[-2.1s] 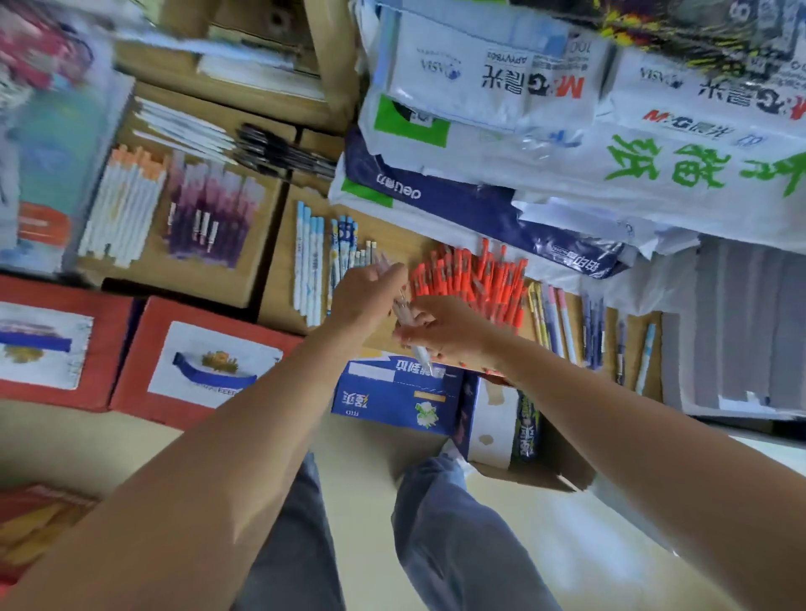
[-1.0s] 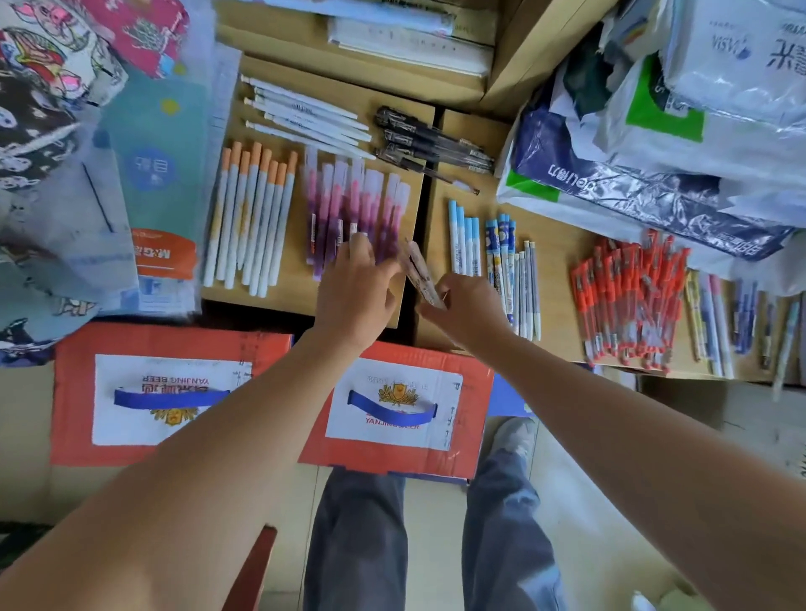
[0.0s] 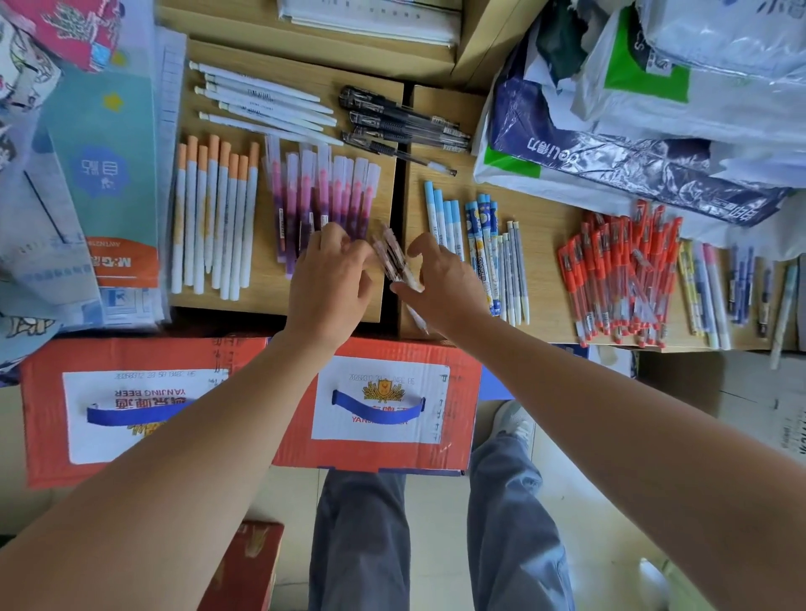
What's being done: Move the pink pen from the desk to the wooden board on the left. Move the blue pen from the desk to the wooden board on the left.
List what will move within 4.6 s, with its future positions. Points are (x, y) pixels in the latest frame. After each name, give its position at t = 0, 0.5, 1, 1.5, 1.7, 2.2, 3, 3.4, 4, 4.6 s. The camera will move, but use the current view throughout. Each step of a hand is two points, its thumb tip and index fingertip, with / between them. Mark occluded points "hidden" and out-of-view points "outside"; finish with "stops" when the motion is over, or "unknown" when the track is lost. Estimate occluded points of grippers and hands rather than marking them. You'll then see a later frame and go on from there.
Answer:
pair of clear pale pink pens: (401, 275) (404, 292) stops
dark blue pen with frosted cap: (705, 294) (705, 294) (705, 294) (705, 294) (703, 278) (699, 279) (708, 295) (713, 294) (729, 297) (724, 301)
dark blue pens with frosted caps: (740, 285) (740, 285) (740, 285) (740, 285) (740, 285) (738, 272) (719, 281) (722, 279) (755, 290) (743, 291)
left hand: (355, 273)/(356, 264) (536, 266)/(541, 261) (674, 312)/(681, 304) (688, 302)/(687, 290) (696, 306)/(704, 285) (699, 304)/(687, 293) (736, 281)/(690, 300) (747, 282)/(691, 299) (733, 298)/(716, 307) (730, 293)/(711, 293)
right hand: (394, 278)/(414, 252) (575, 282)/(570, 281) (717, 315)/(715, 303) (717, 301)/(728, 286) (713, 300)/(727, 285) (714, 304)/(712, 303) (740, 294)/(753, 284) (735, 302)/(752, 301) (751, 312)/(767, 319) (748, 318)/(753, 315)

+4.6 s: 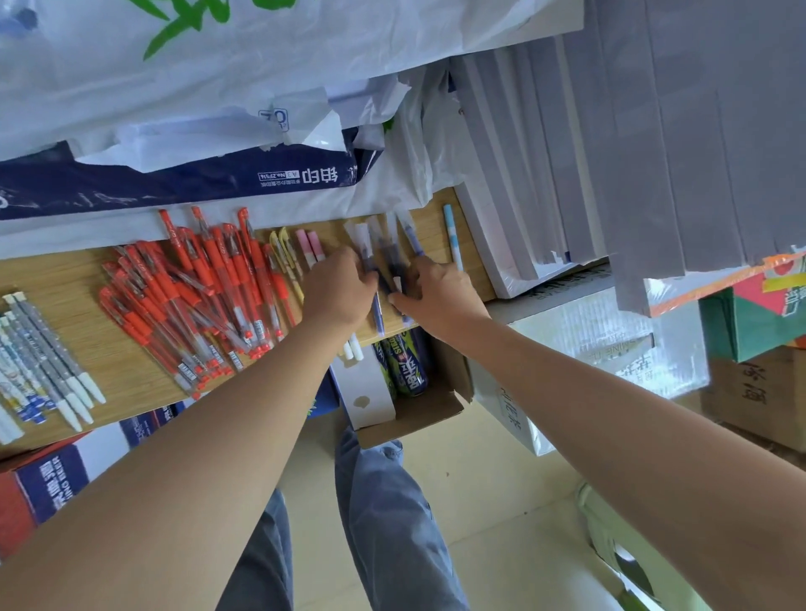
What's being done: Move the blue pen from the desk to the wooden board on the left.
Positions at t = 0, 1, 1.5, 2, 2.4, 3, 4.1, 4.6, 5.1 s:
white pen with light blue cap: (453, 244) (453, 238) (426, 253) (401, 268) (253, 282) outside outside stops
dark blue pen with frosted cap: (371, 277) (393, 274) (406, 260) hidden hidden hidden hidden hidden hidden
dark blue pens with frosted caps: (395, 256) (418, 266) (429, 276) (429, 263) stops
pair of white pens with pink caps: (316, 258) (316, 258) (316, 258) (316, 258) (316, 258) (316, 258) (316, 258) (316, 258) (240, 275)
left hand: (372, 266)/(355, 273) (396, 262)/(381, 251) (387, 273)/(385, 260) (329, 283)/(339, 277) (268, 335)/(279, 338) outside outside outside (111, 348)/(102, 320)
right hand: (396, 290)/(413, 281) (471, 255)/(474, 244) (425, 242)/(433, 248) (400, 260)/(405, 263) (253, 259)/(256, 252) (28, 404)/(11, 388) outside outside (262, 294)/(263, 284)

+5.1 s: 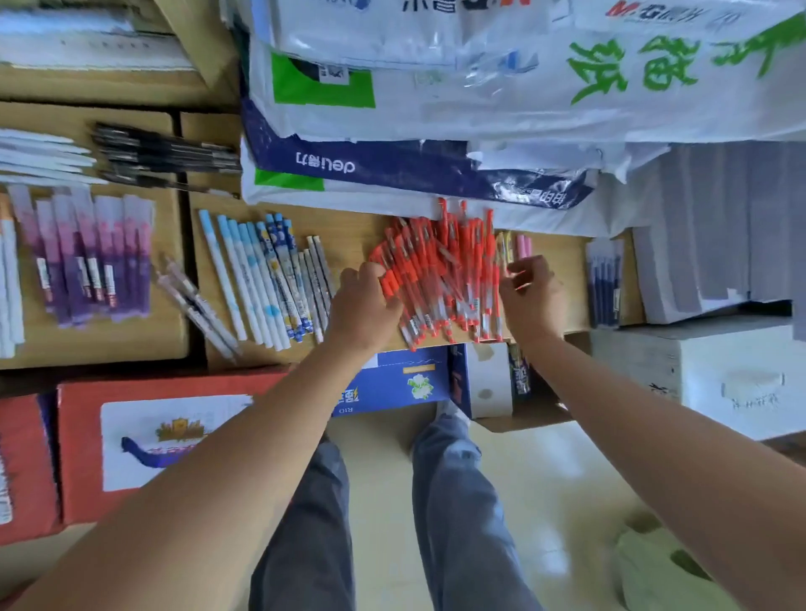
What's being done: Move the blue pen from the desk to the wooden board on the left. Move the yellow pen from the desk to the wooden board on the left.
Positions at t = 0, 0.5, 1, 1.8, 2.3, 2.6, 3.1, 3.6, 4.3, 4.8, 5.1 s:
pair of white pens with pink caps: (525, 257) (536, 288) (561, 282) (584, 291) stops
pair of yellow pens: (506, 253) (506, 253) (506, 253) (547, 284) (548, 273) stops
bunch of red pens: (441, 275) (441, 275) (441, 275) (441, 275) (441, 275) (448, 272) (442, 272) (449, 277) (449, 276) (476, 276) (478, 276)
left hand: (395, 293)/(381, 271) (470, 285)/(477, 279) (500, 284)/(503, 277) (479, 291)/(487, 272) (416, 254)/(354, 256) (426, 259)/(365, 256) (424, 269)/(371, 259) (424, 284)/(375, 274) (429, 264)/(373, 253) (465, 272)/(434, 260) (465, 272)/(436, 254)
right hand: (503, 277)/(508, 270) (541, 294)/(543, 287) (569, 301)/(571, 295) (540, 293)/(549, 288) (496, 257)/(503, 260) (493, 281)/(505, 270) (459, 268)/(465, 270) (499, 302)/(506, 308) (485, 275)/(505, 253) (496, 285)/(518, 246) (498, 286)/(522, 250)

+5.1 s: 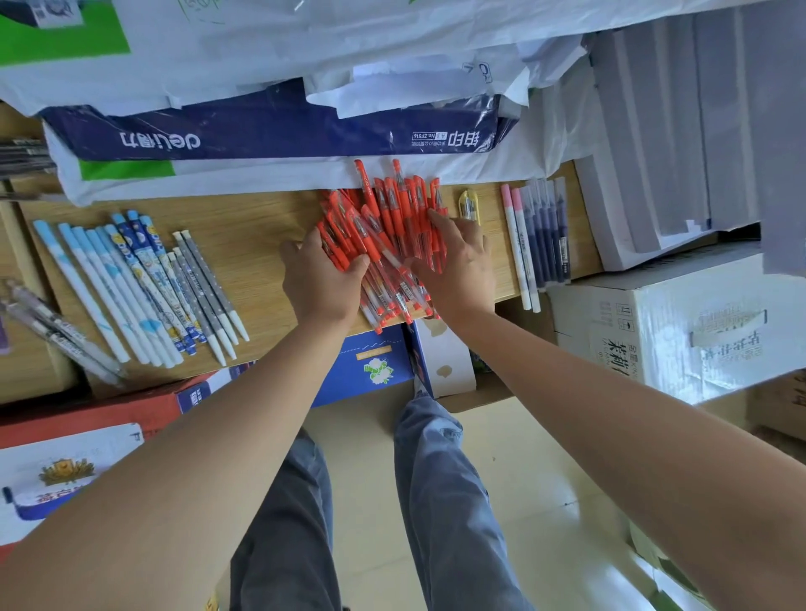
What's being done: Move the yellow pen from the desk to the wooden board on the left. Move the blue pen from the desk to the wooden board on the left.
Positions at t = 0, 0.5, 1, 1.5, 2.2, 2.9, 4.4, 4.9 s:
grey and white patterned pens: (205, 296) (205, 296) (205, 296) (181, 295) (235, 282) (208, 282) stops
blue cartoon-patterned pens: (155, 281) (155, 281) (155, 281) (155, 281) (155, 281) (150, 281) (215, 279) (198, 284)
left hand: (364, 246)/(331, 230) (352, 249)/(311, 223) (282, 287)/(281, 275) (113, 316)/(73, 287) (123, 319)/(86, 287) (114, 318)/(83, 289) (123, 317)/(87, 283) (125, 316)/(87, 283)
right hand: (411, 255)/(435, 208) (406, 265)/(428, 219) (352, 259)/(359, 231) (193, 304)/(206, 279) (260, 286)/(270, 271) (150, 295)/(164, 283) (196, 297)/(242, 267) (190, 296)/(227, 265)

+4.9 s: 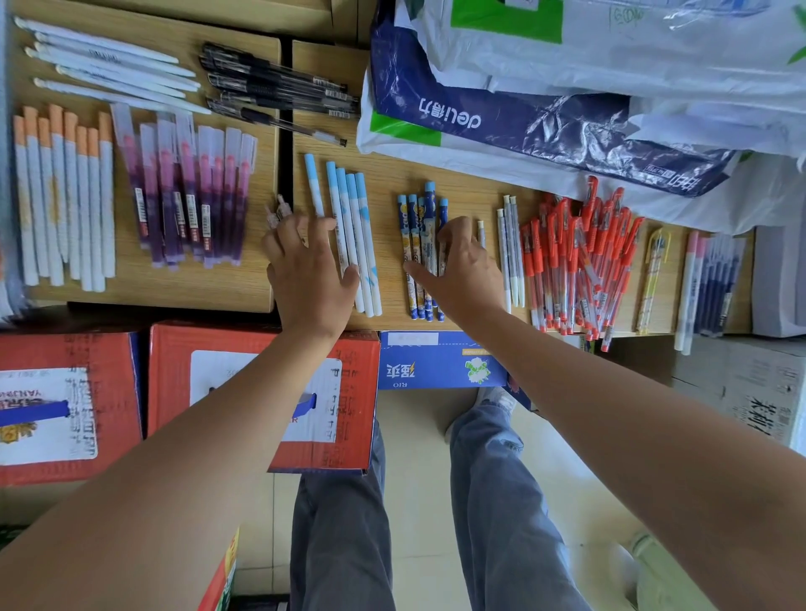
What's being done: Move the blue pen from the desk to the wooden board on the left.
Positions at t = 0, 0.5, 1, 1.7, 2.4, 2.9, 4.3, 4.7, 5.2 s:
pair of clear pale pink pens: (280, 213) (280, 213) (289, 207) (297, 241) (296, 258) (301, 270) (308, 279) (292, 268) (303, 266)
white pen with light blue cap: (319, 210) (319, 210) (319, 210) (318, 227) (333, 239) (348, 242) (349, 220) stops
white pens with light blue caps: (355, 241) (355, 241) (355, 241) (344, 237) (355, 244) (368, 243) stops
left hand: (350, 261)/(330, 222) (348, 261)/(330, 221) (324, 267)/(313, 226) (308, 261)/(296, 227) (304, 269)/(287, 241) (315, 279)/(300, 264) (324, 255)/(332, 268) (322, 282)/(321, 288) (311, 272)/(305, 260)
right hand: (409, 258)/(446, 239) (422, 245)/(440, 247) (372, 243)/(383, 237) (314, 245)/(346, 231) (333, 259)/(359, 257) (350, 265)/(368, 258) (315, 245)/(323, 259) (297, 252)/(326, 265) (318, 255)/(339, 230)

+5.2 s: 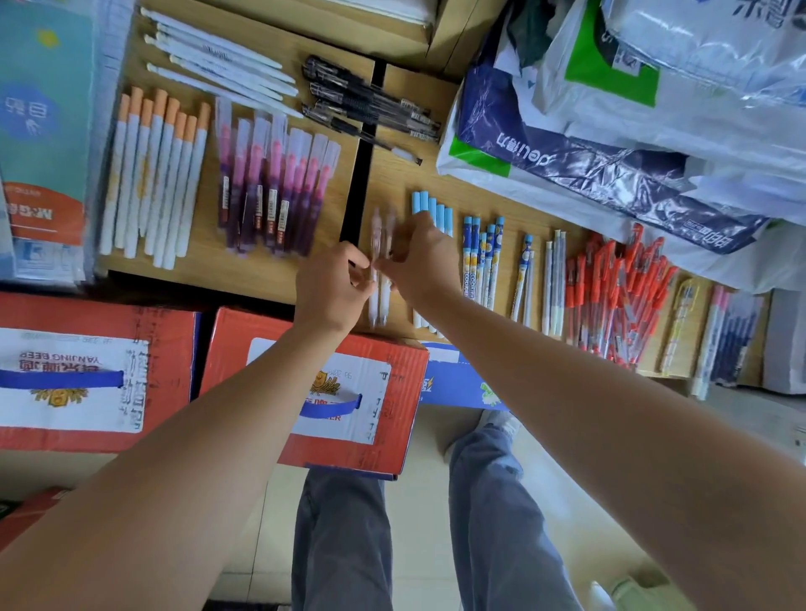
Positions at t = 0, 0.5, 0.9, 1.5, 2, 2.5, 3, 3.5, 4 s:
pair of clear pale pink pens: (380, 270) (391, 246) stops
white pen with light blue cap: (416, 208) (416, 208) (416, 208) (416, 208) (416, 208) (416, 208) (427, 252) (429, 253) (434, 250)
white pens with light blue caps: (437, 219) (442, 234) (443, 266) (441, 266) (445, 267) (441, 268) (438, 265) (439, 266) (452, 267)
left hand: (372, 277)/(368, 264) (377, 272)/(363, 251) (374, 262)/(365, 242) (439, 299)/(455, 261) (423, 278)/(425, 258) (418, 274)/(409, 258) (416, 272)/(410, 259) (417, 273)/(410, 260) (437, 269)/(413, 257)
right hand: (380, 261)/(403, 241) (398, 260)/(402, 255) (457, 262)/(456, 263) (477, 285)/(485, 277) (461, 279)/(465, 275) (447, 276)/(466, 274) (439, 277)/(461, 279) (437, 279)/(457, 274) (458, 277)/(467, 282)

